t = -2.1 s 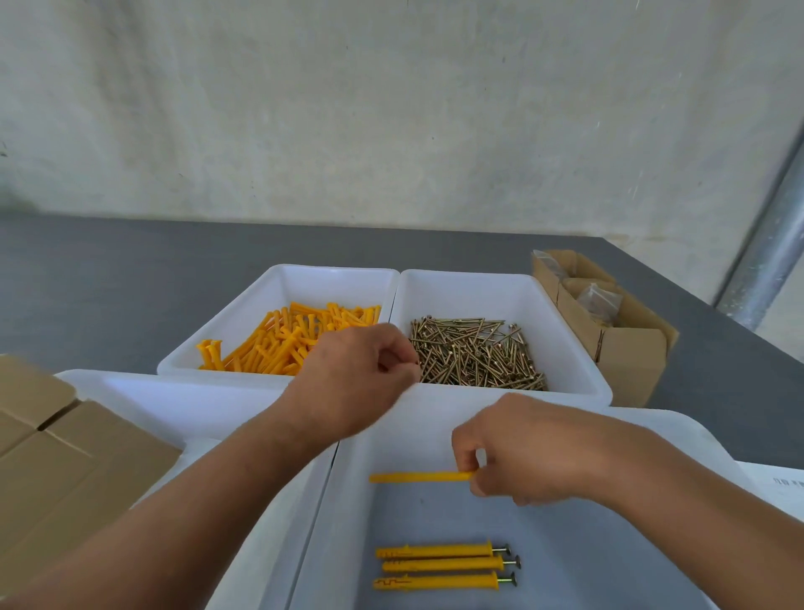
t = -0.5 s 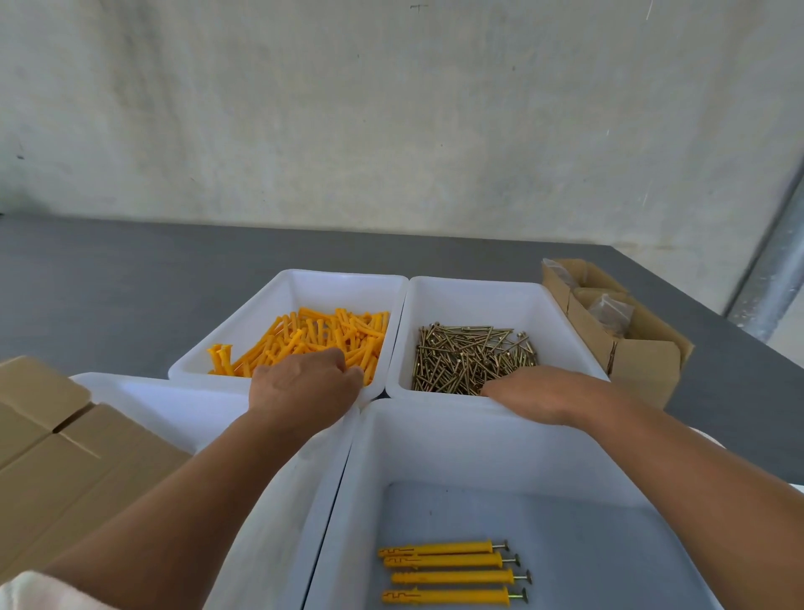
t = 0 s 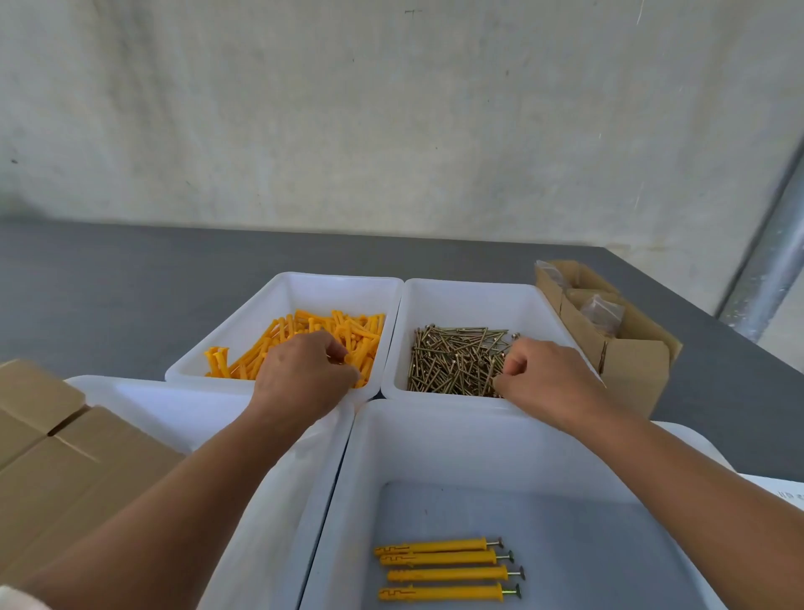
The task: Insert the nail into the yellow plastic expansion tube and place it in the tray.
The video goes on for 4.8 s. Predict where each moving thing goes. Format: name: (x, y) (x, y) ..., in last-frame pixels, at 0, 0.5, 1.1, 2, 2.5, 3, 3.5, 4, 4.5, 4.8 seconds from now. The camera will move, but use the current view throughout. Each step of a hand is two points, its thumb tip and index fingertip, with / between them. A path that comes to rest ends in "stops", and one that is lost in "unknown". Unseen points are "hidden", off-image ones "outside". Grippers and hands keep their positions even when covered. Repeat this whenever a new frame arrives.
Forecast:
yellow expansion tube: hidden (367, 334) (394, 388) (446, 393) (448, 393) (431, 456) (429, 540) stops
metal nail: hidden (469, 345) (452, 363) (496, 338) (471, 375) (478, 428) (485, 481) (491, 533) stops
left hand: (351, 365)/(347, 356) (366, 299)/(362, 310) (415, 347)/(418, 353) (459, 387)/(462, 395) (459, 386)/(462, 395) (442, 382)/(435, 379) (350, 353)/(329, 382) (350, 355)/(333, 386) (353, 357)/(336, 386) (363, 360)/(346, 384)
right hand: (499, 376)/(503, 382) (497, 342)/(505, 341) (473, 366)/(464, 366) (481, 332)/(503, 291) (471, 350)/(458, 355) (467, 442)/(463, 443) (475, 527)/(467, 528) (488, 363)/(528, 404) (480, 371)/(498, 390) (479, 372)/(504, 402)

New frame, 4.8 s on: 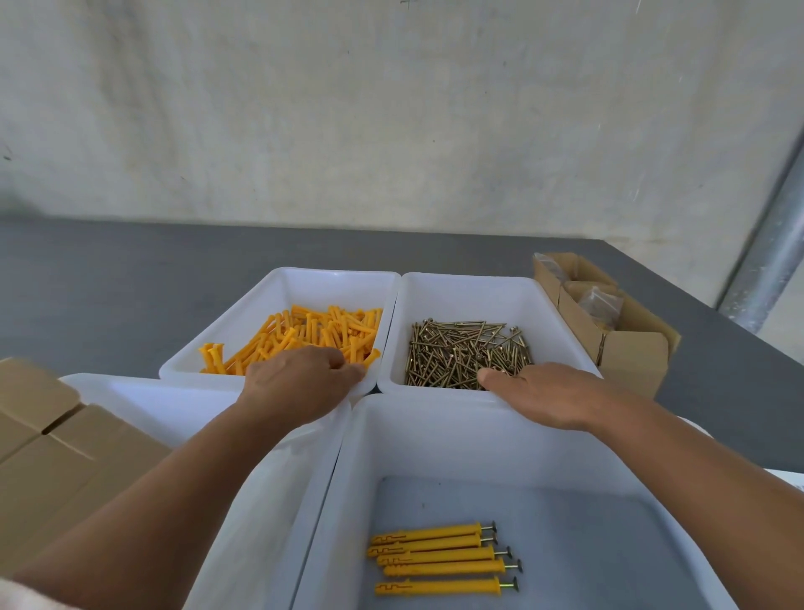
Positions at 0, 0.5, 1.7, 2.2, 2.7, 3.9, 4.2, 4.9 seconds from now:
yellow expansion tube: (364, 362) (363, 366) (429, 400) (432, 406) (433, 410) (447, 450) (433, 493) (430, 536)
left hand: (358, 355)/(342, 379) (370, 368)/(360, 375) (437, 393)/(437, 401) (440, 400)/(441, 401) (443, 403)/(446, 405) (446, 439)/(449, 441) (406, 366)/(412, 378) (359, 352)/(336, 380)
right hand: (476, 366)/(502, 396) (474, 369)/(506, 395) (547, 296)/(537, 285) (541, 302)/(530, 293) (536, 301)/(524, 293) (472, 447)/(463, 451) (476, 479)/(465, 483) (460, 536)/(444, 532)

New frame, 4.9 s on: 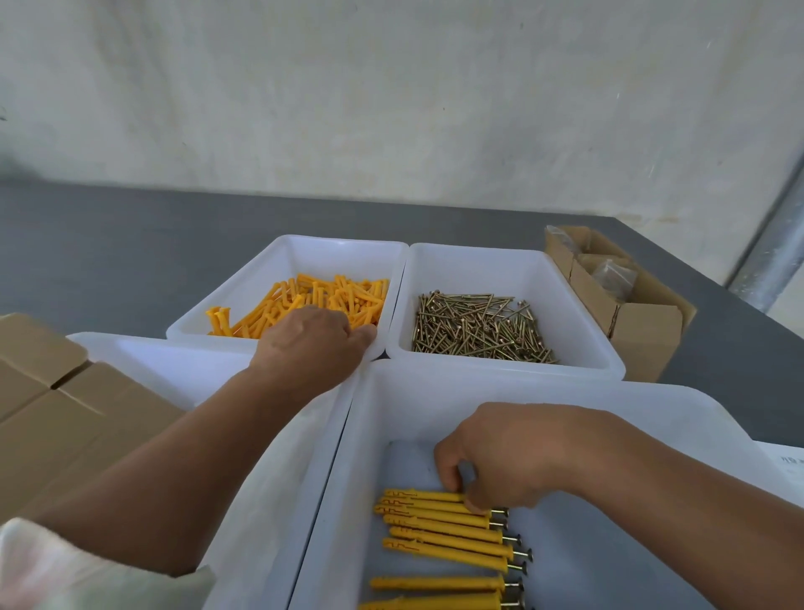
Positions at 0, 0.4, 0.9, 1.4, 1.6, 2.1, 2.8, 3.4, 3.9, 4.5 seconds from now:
yellow expansion tube: (437, 496) (435, 506) stops
yellow expansion tube: hidden hidden hidden hidden hidden hidden (419, 327) (430, 383) (429, 390) (423, 390)
metal nail: hidden hidden hidden hidden hidden hidden (517, 315) (480, 287) (471, 301) (466, 342)
left hand: (368, 318)/(344, 345) (362, 318)/(322, 355) (362, 319)/(322, 336) (360, 321)/(319, 362) (357, 321)/(316, 363) (351, 315)/(330, 325) (419, 292)/(429, 291) (451, 349)/(455, 344) (459, 357)/(458, 354) (455, 361)/(448, 326)
right hand: (466, 496)/(450, 492) (469, 505)/(451, 502) (427, 388)/(465, 393) (487, 331)/(509, 344) (483, 336)/(499, 359) (508, 341)/(534, 367) (532, 307)/(507, 304) (480, 267)/(479, 230) (472, 280)/(460, 257) (464, 336)/(434, 342)

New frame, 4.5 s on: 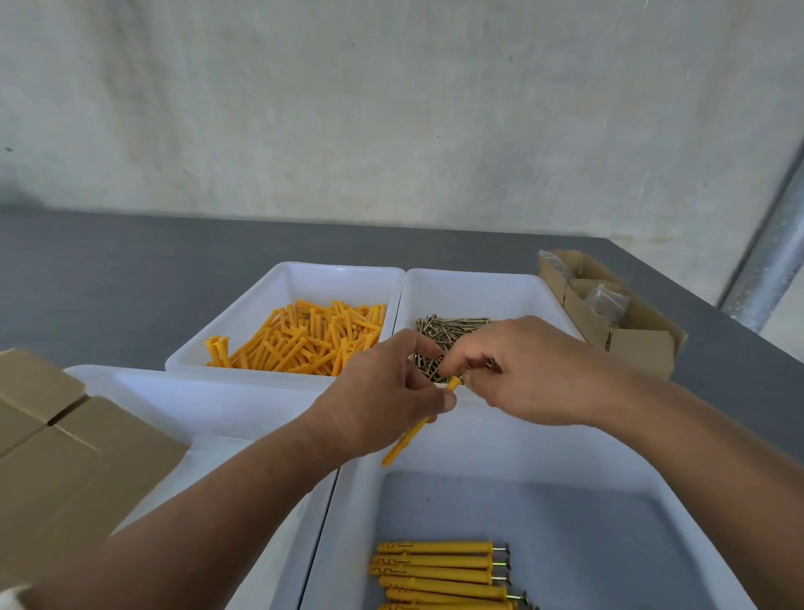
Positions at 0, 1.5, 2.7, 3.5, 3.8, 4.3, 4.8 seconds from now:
yellow expansion tube: (421, 421) (431, 534) stops
metal nail: (462, 372) (495, 534) stops
yellow expansion tube: hidden hidden (371, 346) (391, 331) stops
metal nail: hidden hidden hidden (509, 337) (498, 340) (489, 322) (483, 312)
left hand: (452, 391)/(445, 355) (380, 347)/(369, 368) (371, 346)/(376, 336) (367, 315)/(373, 315) (367, 319)/(373, 320) stops
right hand: (460, 366)/(431, 372) (485, 350)/(501, 387) (497, 375)/(530, 395) (496, 318)/(487, 286) (480, 328)/(457, 306) (503, 288)/(506, 273) (506, 286)/(516, 280)

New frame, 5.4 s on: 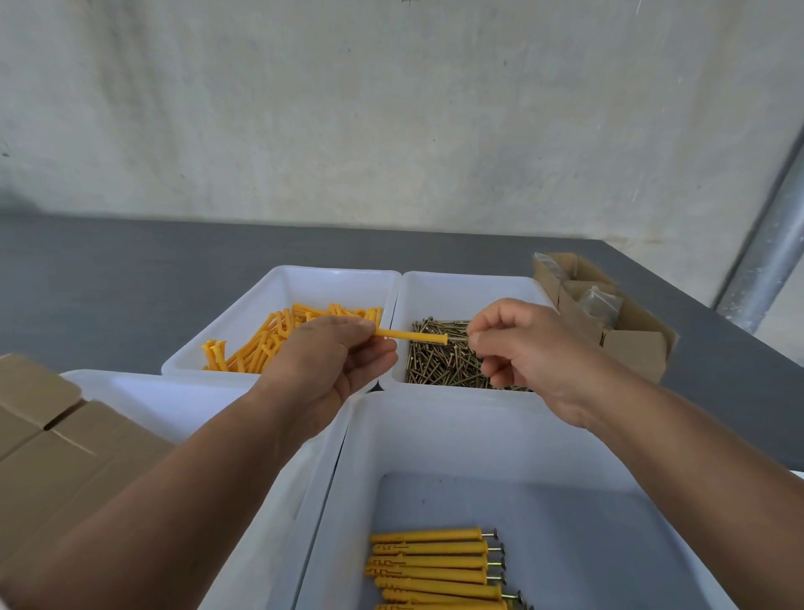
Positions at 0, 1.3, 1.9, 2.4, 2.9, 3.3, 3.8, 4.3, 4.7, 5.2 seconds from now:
yellow expansion tube: (398, 335) (425, 521) stops
metal nail: (460, 340) (486, 520) stops
yellow expansion tube: hidden hidden hidden hidden hidden hidden (357, 329) (363, 335) (370, 340) (375, 335)
metal nail: hidden hidden hidden hidden hidden hidden (484, 365) (456, 343) (453, 343) (456, 337)
left hand: (371, 326)/(379, 328) (376, 352)/(361, 371) (381, 354)/(361, 386) (383, 356)/(354, 389) (373, 349)/(344, 374) (334, 340)/(347, 329) (324, 294)/(339, 295) (327, 321)/(337, 321) (338, 323)/(347, 326) (340, 321)/(350, 325)
right hand: (471, 344)/(466, 339) (453, 368)/(492, 386) (472, 363)/(492, 375) (472, 364)/(490, 378) (477, 370)/(509, 392) (508, 372)/(501, 373) (519, 341)/(506, 344) (499, 341)/(487, 333) (493, 341)/(483, 333) (492, 338)/(481, 330)

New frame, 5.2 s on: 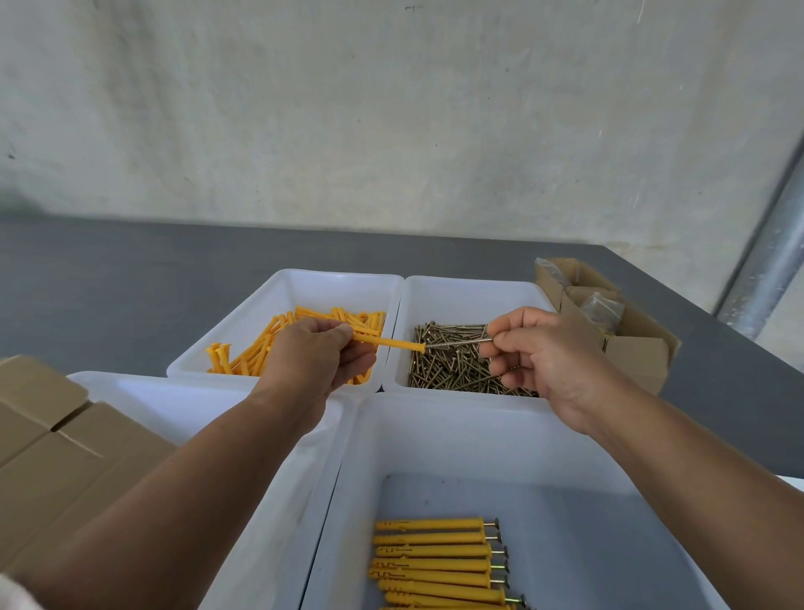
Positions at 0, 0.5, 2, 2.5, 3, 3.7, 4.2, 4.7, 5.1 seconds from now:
yellow expansion tube: (379, 340) (393, 339) (434, 506) stops
metal nail: (460, 342) (460, 344) (488, 528) stops
yellow expansion tube: hidden hidden hidden hidden hidden hidden (337, 311) (388, 366) (405, 399)
metal nail: hidden hidden hidden hidden hidden hidden (499, 343) (461, 337) (466, 351)
left hand: (345, 326)/(355, 330) (360, 327)/(369, 333) (267, 361)/(241, 353) (288, 352)/(284, 349) (331, 356)/(342, 346) (353, 359)/(367, 311) (340, 309)/(348, 291) (398, 311)/(411, 311) (423, 349)/(432, 348)
right hand: (496, 344)/(485, 336) (482, 350)/(468, 340) (465, 477)/(467, 486) (491, 352)/(504, 355) (500, 385)/(505, 395) (539, 375)/(508, 378) (515, 337)/(487, 339) (495, 324)/(490, 308) (492, 331)/(480, 321)

